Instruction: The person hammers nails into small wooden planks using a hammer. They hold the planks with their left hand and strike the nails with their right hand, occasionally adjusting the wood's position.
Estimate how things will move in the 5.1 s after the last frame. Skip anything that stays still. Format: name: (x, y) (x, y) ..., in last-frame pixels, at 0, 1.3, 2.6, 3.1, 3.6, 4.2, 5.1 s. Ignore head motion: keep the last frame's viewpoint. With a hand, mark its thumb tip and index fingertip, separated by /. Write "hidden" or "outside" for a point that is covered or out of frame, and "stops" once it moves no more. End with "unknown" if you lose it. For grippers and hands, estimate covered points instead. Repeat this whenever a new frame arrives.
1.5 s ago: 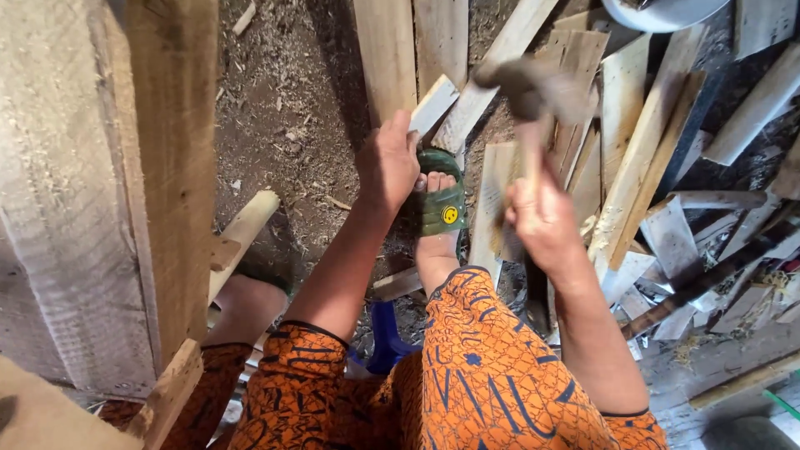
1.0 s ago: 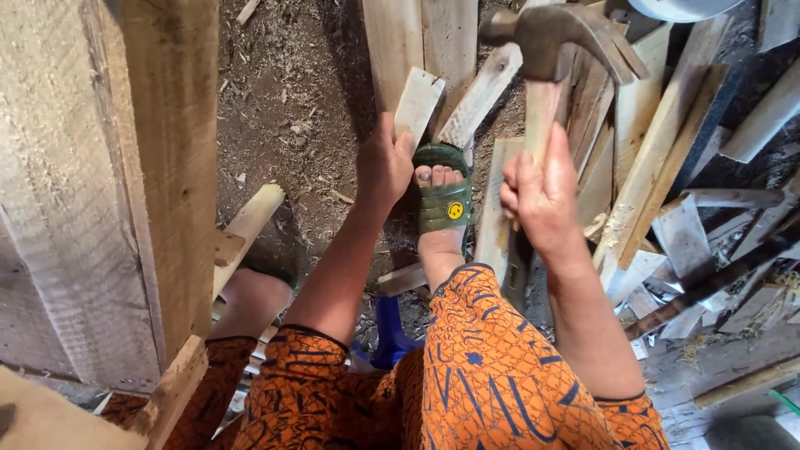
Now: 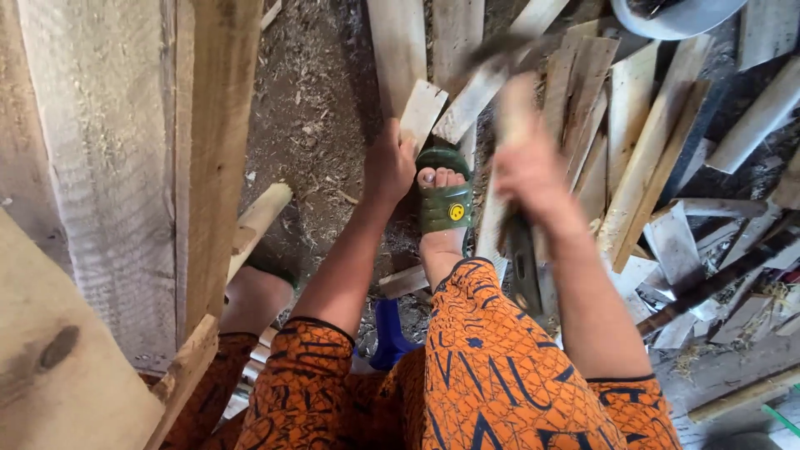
claw hammer with wooden handle and black grip: (518, 169) (551, 198) (531, 205) (579, 224) (543, 189) (530, 225) (514, 219)
short pale wooden plank: (419, 119) (436, 127) (471, 128) (453, 116) (449, 116) (459, 154) (462, 155)
left hand: (412, 143)/(403, 135) (430, 143)/(418, 140) (474, 132)/(457, 133) (435, 130)/(449, 118) (431, 129)/(435, 112) (414, 174)/(431, 158) (414, 180)/(419, 143)
right hand: (512, 144)/(509, 113) (548, 188)/(548, 164) (532, 190)/(531, 171) (565, 210)/(566, 181) (528, 156)/(519, 134) (507, 193)/(502, 177) (482, 193)/(491, 154)

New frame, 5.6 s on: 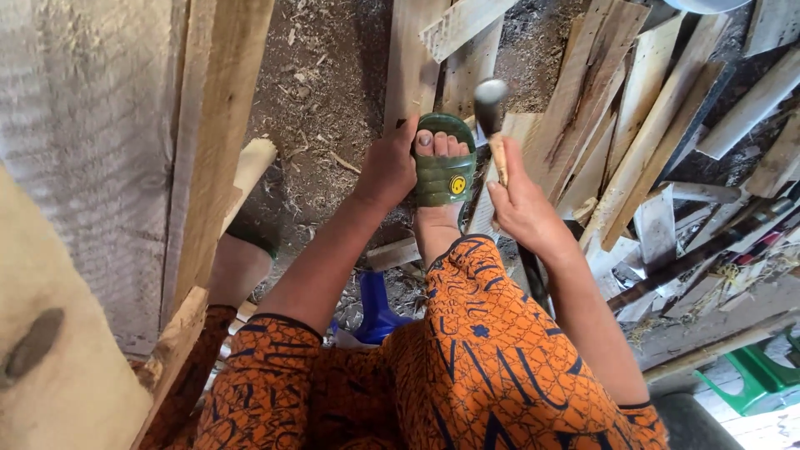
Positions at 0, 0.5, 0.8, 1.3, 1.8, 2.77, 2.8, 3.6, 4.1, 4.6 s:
claw hammer with wooden handle and black grip: (512, 200) (534, 185) (519, 193) (522, 194) (515, 200) (545, 201) (545, 195) (568, 211) (632, 112) (538, 24)
short pale wooden plank: (470, 127) (474, 131) (478, 135) (478, 135) (475, 129) (480, 128) (479, 128) (486, 131) (481, 135) (478, 129)
left hand: (411, 147)/(419, 109) (410, 145)/(418, 109) (409, 145)/(419, 109) (408, 148)/(418, 110) (411, 135)/(417, 111) (482, 166)/(468, 110) (481, 165)/(468, 113) (482, 160)/(479, 124) (482, 159)/(475, 117) (475, 157)/(466, 115)
right hand: (483, 184)/(498, 134) (510, 150)/(516, 104) (493, 162)/(500, 118) (491, 165)/(495, 123) (493, 172)/(501, 131) (512, 232)/(522, 228) (518, 220)/(526, 217) (555, 206)/(557, 202) (653, 79)/(653, 98) (604, 20)/(604, 17)

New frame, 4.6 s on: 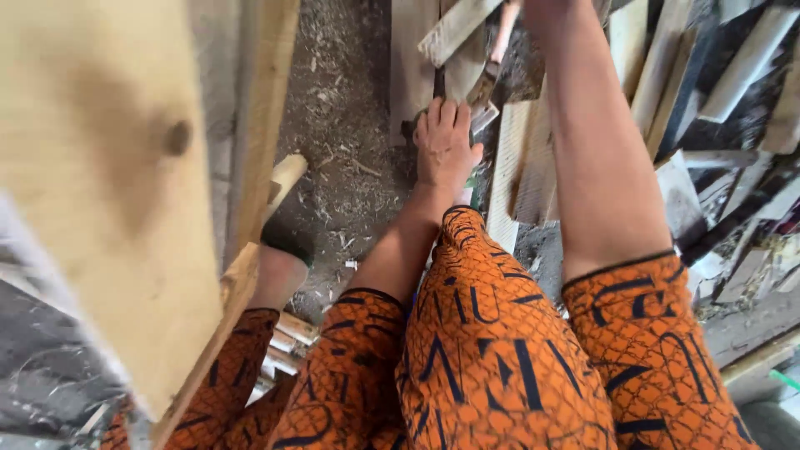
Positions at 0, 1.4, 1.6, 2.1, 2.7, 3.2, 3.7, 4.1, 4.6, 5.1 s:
claw hammer with wooden handle and black grip: (512, 13) (513, 174) (520, 187) (514, 168) (551, 56) (507, 120) (491, 70) (574, 104) (545, 206) (591, 62)
left hand: (480, 144)/(466, 105) (483, 147)/(468, 103) (483, 148)/(469, 108) (485, 144)/(470, 102) (486, 150)/(472, 105) (472, 130)/(460, 97) (483, 146)/(471, 99) (481, 149)/(469, 105) (475, 155)/(467, 117) (464, 152)/(468, 120)
right hand: outside (501, 191)/(509, 142) (506, 194)/(519, 160) (531, 204)/(497, 176) (503, 65)/(524, 66) (488, 134)/(470, 137) (462, 77)/(449, 75) (537, 100)/(541, 95) (529, 196)/(538, 208) (586, 17)/outside

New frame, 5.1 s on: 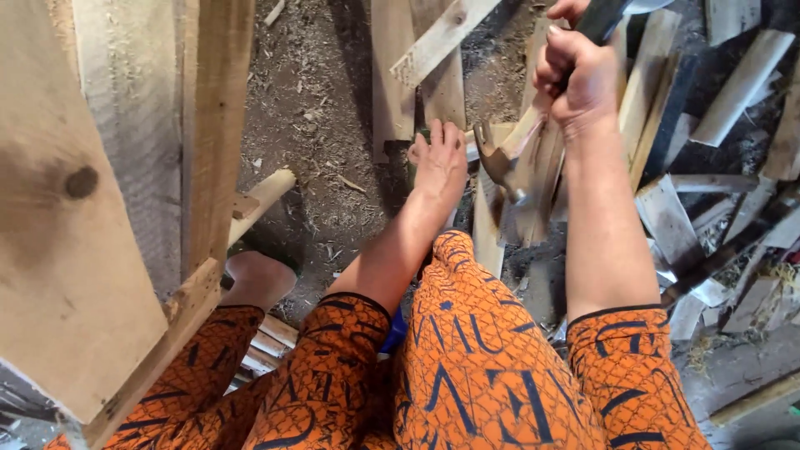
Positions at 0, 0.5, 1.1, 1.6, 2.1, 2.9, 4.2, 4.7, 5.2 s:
claw hammer with wooden handle and black grip: (556, 85) (508, 214) (588, 116) (495, 41) (525, 188) (505, 216) (698, 308) (646, 258) (605, 260)
left hand: (451, 169)/(456, 137) (456, 161)/(455, 137) (446, 155)/(458, 133) (461, 174)/(460, 138) (470, 173)/(462, 132) (474, 163)/(464, 129) (517, 171)/(534, 169) (545, 141)/(536, 157) (587, 16)/outside
right hand: (548, 43)/(553, 26) (482, 213)/(486, 217) (611, 65)/(632, 59) (483, 22)/(489, 30) (494, 211)/(490, 191) (474, 262)/(473, 244) outside (693, 349)/(659, 347) (603, 299)/(596, 296)

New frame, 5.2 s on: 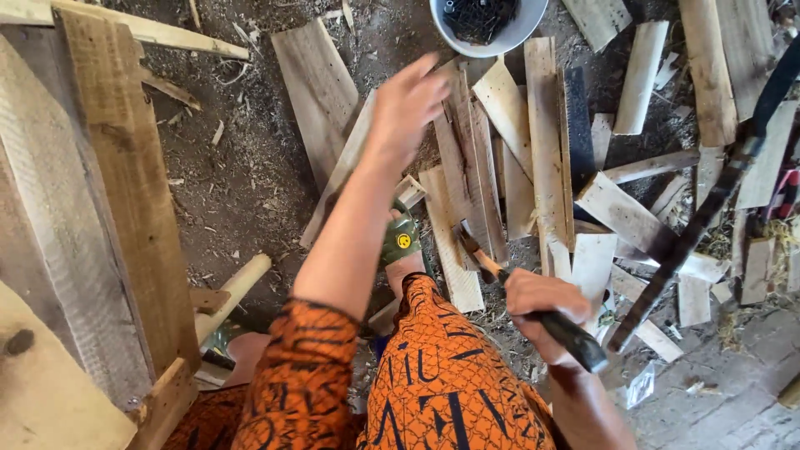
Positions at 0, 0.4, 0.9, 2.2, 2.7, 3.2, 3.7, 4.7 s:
claw hammer with wooden handle and black grip: (512, 285) (493, 280) (479, 267) (480, 280) (464, 287) (380, 255) (365, 256) (367, 254)
short pale wooden plank: (405, 194) (405, 194) (407, 194) (379, 149) (353, 173) stops
long pale wooden plank: (548, 156) (548, 156) (548, 156) (548, 156) (548, 156) (548, 156) (560, 159) (519, 162)
tan wooden plank with nails in its end: (566, 156) (566, 156) (566, 156) (566, 156) (566, 156) (566, 156) (503, 154) (487, 138)
left hand: (438, 84)/(427, 65) (380, 150)/(385, 144) (397, 131)/(402, 138) (383, 135)/(367, 112) (351, 185)/(349, 168) (351, 244)/(377, 232) (318, 239)/(344, 235) (332, 238)/(357, 227)
right hand: (520, 323)/(512, 321) (487, 315)/(483, 320) (477, 304)/(475, 307) (473, 308)/(474, 308) (452, 277)/(451, 262) (478, 217)/(491, 183) (521, 210)/(519, 204) (497, 223)/(505, 194)

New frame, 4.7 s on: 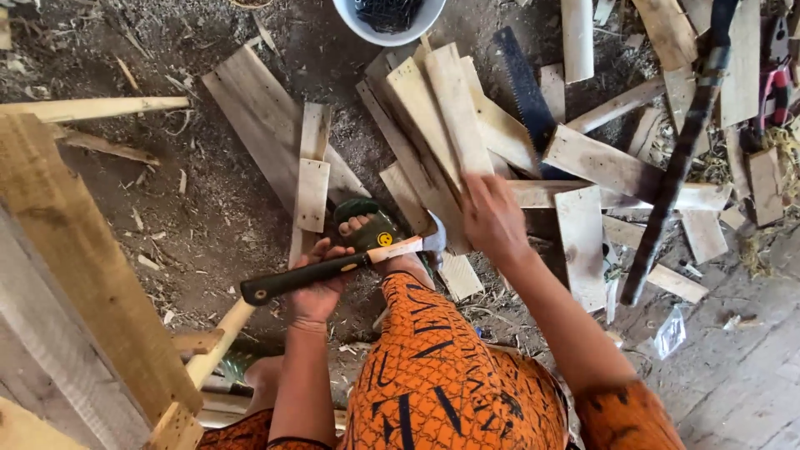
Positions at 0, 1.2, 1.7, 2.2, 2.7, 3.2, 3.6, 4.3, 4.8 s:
claw hammer with wooden handle and black grip: (344, 264) (295, 247) (295, 247) (295, 247) (391, 254) (485, 248) (483, 248) (405, 221) (389, 212)
tan wooden plank with nails in its end: (428, 122) (396, 213) (387, 206) (220, 199) (275, 252) (262, 250) (326, 237) (341, 232) (347, 219)
left hand: (304, 257)/(326, 240) (346, 189)/(357, 166) (353, 200)/(350, 174) (294, 237)/(289, 208) (275, 258)/(259, 224) (265, 238)/(256, 218) (320, 227)/(304, 203) (341, 216)/(346, 202) (349, 209)/(354, 192)
right hand: (464, 204)/(463, 173) (419, 219)/(402, 210) (404, 212)/(380, 198) (355, 213)/(336, 187) (387, 228)/(385, 231) (483, 241)/(485, 194) (476, 249)/(478, 240) (404, 187)/(391, 184) (380, 181)/(371, 182)

